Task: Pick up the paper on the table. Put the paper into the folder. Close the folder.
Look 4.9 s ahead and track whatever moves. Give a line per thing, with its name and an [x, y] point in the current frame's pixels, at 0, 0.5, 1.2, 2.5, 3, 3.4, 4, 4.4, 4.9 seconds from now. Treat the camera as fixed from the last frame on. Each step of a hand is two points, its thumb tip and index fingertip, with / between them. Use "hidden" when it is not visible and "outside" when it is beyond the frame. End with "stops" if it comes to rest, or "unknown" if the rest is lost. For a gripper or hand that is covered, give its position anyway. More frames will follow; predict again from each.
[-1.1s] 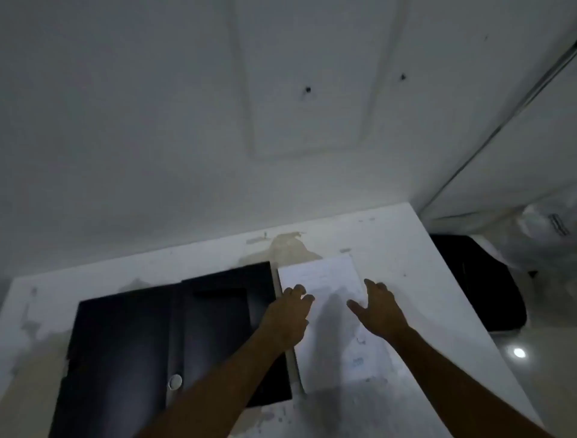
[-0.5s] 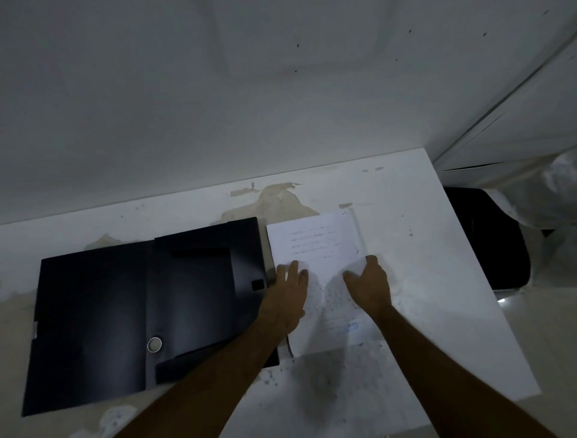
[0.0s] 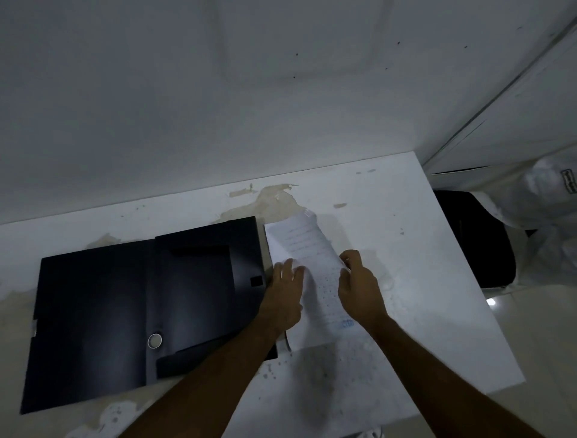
white handwritten paper: [316, 278] [295, 248] [90, 325] [141, 306] [208, 292] [219, 292] stops
black folder: [153, 309] [153, 309] [153, 309] [153, 309] [153, 309] [153, 309] [153, 309] [149, 307] [138, 310]
left hand: [304, 306]/[301, 266] [270, 262]/[272, 248] [56, 335]/[67, 318] [112, 321]/[118, 310] [181, 306]/[185, 297] [196, 300]/[201, 294] [97, 329]/[32, 327] [68, 330]/[41, 332] [5, 330]/[18, 325]
right hand: [336, 268]/[340, 265] [331, 239]/[334, 222] [228, 301]/[247, 260] [232, 299]/[249, 261] [232, 297]/[250, 262] [233, 297]/[250, 262] [226, 298]/[260, 259] stops

